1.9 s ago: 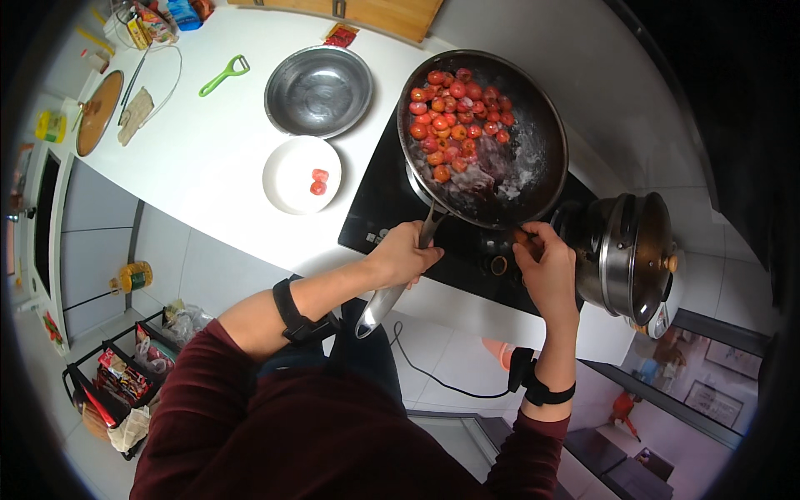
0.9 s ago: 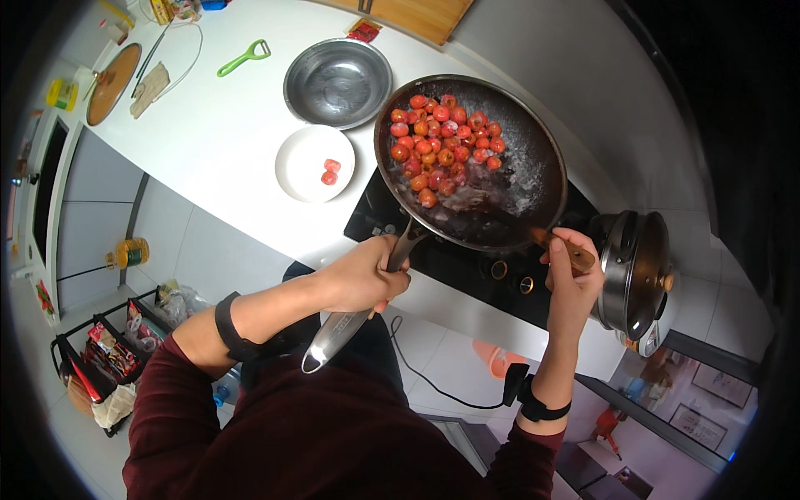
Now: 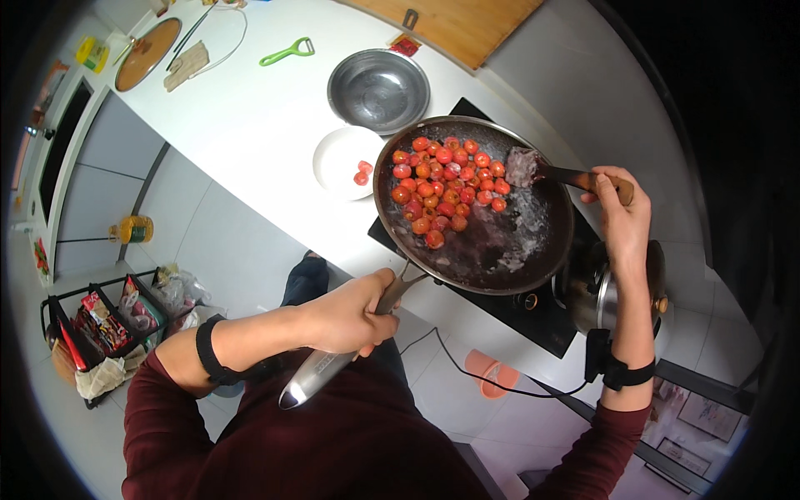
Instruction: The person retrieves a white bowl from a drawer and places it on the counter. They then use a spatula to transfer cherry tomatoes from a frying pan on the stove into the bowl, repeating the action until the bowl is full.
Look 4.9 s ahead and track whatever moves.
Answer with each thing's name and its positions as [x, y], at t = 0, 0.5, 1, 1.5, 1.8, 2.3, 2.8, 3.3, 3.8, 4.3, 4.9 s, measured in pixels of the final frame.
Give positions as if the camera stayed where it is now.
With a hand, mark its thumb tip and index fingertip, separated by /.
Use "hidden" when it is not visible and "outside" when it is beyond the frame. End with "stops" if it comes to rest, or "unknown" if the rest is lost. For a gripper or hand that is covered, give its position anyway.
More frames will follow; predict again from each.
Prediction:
dark frying pan with steel handle: [472, 206] [473, 204] [474, 203] [474, 205] [480, 206] [487, 210] [486, 208] [484, 206] [490, 211] [490, 211] [483, 207]
wooden spatula: [565, 176] [546, 157] [529, 148] [520, 143] [535, 179] [552, 278] [487, 299] [480, 302] [480, 302] [480, 302] [487, 299]
pile of red cherry tomatoes: [444, 185] [442, 184] [442, 181] [438, 181] [446, 181] [457, 176] stops
left hand: [396, 324]/[394, 309] [404, 317]/[397, 306] [408, 316]/[404, 302] [407, 312]/[400, 299] [402, 312]/[392, 299] [394, 322]/[389, 305] [397, 311]/[393, 292] [403, 299]/[395, 294] [332, 272]/[337, 275] [318, 269]/[324, 270] [394, 326]/[391, 307]
right hand: [602, 175]/[595, 177] [574, 149]/[569, 151] [559, 136]/[553, 140] [549, 134]/[543, 138] [573, 186]/[565, 180] [598, 310]/[588, 297] [518, 339]/[502, 327] [506, 363]/[472, 333] [438, 317]/[428, 299] [428, 311]/[437, 295] [491, 334]/[503, 315]

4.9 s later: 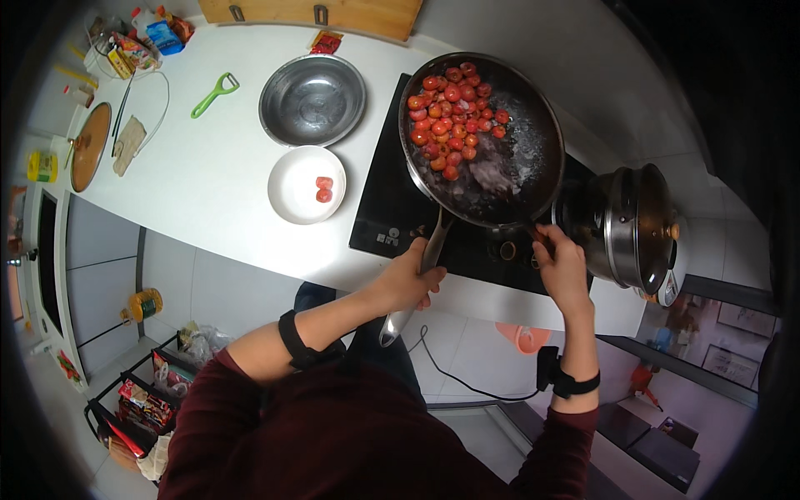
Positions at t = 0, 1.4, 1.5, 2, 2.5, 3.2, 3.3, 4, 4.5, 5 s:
wooden spatula: [521, 214] [475, 185] [476, 184] [506, 193] [529, 198] [482, 203] [478, 198] [470, 185] [464, 168] [508, 175]
small white bowl: [306, 185] [307, 186] [307, 187] [364, 136] [437, 142] [352, 130] [355, 131] [377, 153] [377, 156] [396, 142]
pile of red cherry tomatoes: [452, 116] [467, 101] stops
left hand: [445, 272]/[434, 259] [307, 215]/[292, 205] [304, 218]/[289, 203] [336, 172]/[317, 146] [405, 163]/[385, 137] [324, 164]/[310, 147] [326, 170]/[311, 150] [344, 192]/[329, 172] [341, 184]/[325, 172] [362, 169]/[343, 152]
right hand: [537, 248]/[540, 228] [482, 221]/[488, 205] [483, 222]/[490, 205] [511, 236]/[521, 215] [551, 259]/[556, 230] [495, 238]/[499, 223] [490, 233]/[494, 218] [475, 218]/[482, 204] [468, 200]/[476, 187] [511, 218]/[523, 196]

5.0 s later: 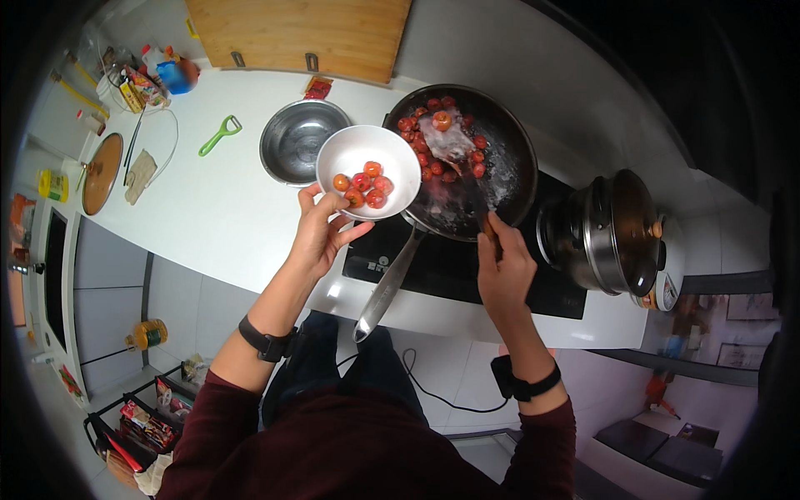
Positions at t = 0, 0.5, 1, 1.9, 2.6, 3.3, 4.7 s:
wooden spatula: [475, 195] [504, 193] [496, 212] [464, 176] [484, 181] [515, 224] [470, 183]
small white bowl: [369, 172] [381, 164] [346, 171] [354, 178] [373, 168] [356, 164] [349, 191]
left hand: [346, 199]/[332, 186] [359, 193]/[345, 177] [326, 202]/[313, 188] [332, 210]/[320, 193] [350, 196]/[336, 181] [337, 193]/[322, 181] [329, 210]/[314, 192]
right hand: [483, 235]/[493, 213] [521, 245]/[528, 221] [508, 240]/[511, 226] [474, 203]/[479, 191] [497, 220]/[504, 202] [540, 248]/[541, 231] [495, 172]/[485, 175]

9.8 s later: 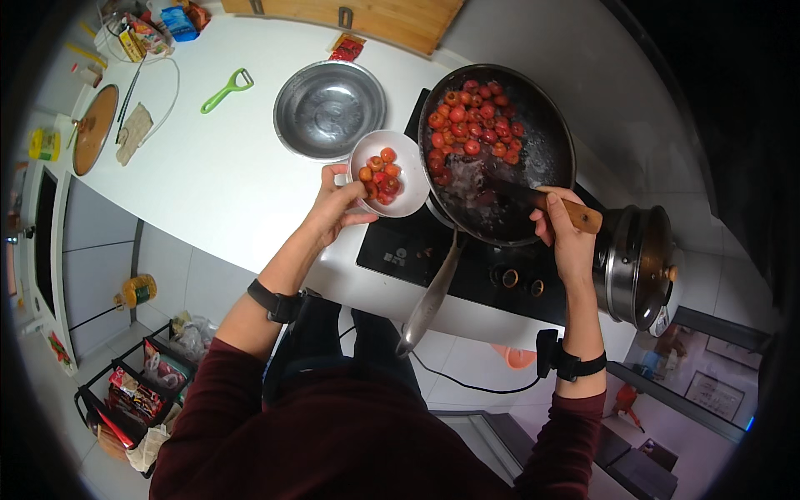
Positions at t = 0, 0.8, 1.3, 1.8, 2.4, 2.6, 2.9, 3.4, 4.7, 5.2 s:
wooden spatula: [520, 195] [510, 198] [512, 194] [524, 189] [518, 200] [505, 196] [499, 185] [506, 181] [522, 223] [564, 207]
small white bowl: [389, 174] [387, 164] [386, 163] [387, 161] [385, 161] [384, 161] [386, 163] [387, 166] [376, 160] [366, 153]
left hand: [366, 191]/[350, 169] [362, 183]/[349, 159] [365, 180]/[349, 158] [365, 178]/[350, 156] [363, 180]/[349, 158] [362, 179]/[348, 158] [364, 182]/[350, 159] [363, 185]/[353, 162] [349, 180]/[340, 160] [339, 175]/[329, 154]
right hand: [549, 194]/[538, 192] [535, 197]/[526, 191] [549, 202]/[538, 195] [558, 205]/[546, 192] [551, 213]/[545, 204] [533, 215]/[527, 204] [529, 199]/[522, 192] [568, 204]/[554, 194] [531, 268]/[534, 250] [571, 255]/[575, 240]

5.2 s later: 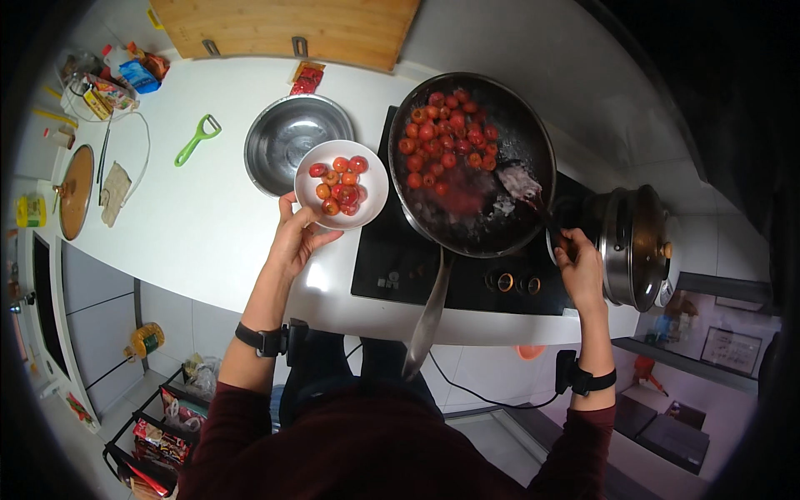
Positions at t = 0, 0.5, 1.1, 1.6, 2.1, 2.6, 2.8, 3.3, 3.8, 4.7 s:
wooden spatula: [545, 217] [503, 193] [473, 173] [493, 202] [493, 202] [493, 202] [511, 213] [497, 193] [509, 205] [595, 266]
small white bowl: [341, 185] [335, 182] [329, 182] [331, 182] [332, 181] [330, 178] [333, 176] [331, 175] [320, 163] [385, 162]
pile of red cherry tomatoes: [445, 135] [445, 135] [445, 135] [445, 135] [428, 135] [441, 157] stops
left hand: [318, 212]/[306, 191] [312, 213]/[302, 189] [307, 213]/[296, 190] [309, 212]/[296, 190] [310, 214]/[297, 191] [308, 209]/[297, 186] [311, 209]/[298, 186] [310, 207]/[299, 183] [299, 200]/[288, 173] [355, 195]/[337, 168]
right hand: [562, 251]/[565, 235] [519, 227]/[522, 209] [487, 206]/[491, 190] [494, 252]/[521, 226] [462, 314]/[471, 303] [498, 311]/[526, 289] [509, 272]/[528, 245] [483, 229]/[488, 210] [485, 232]/[492, 214] [548, 267]/[551, 236]

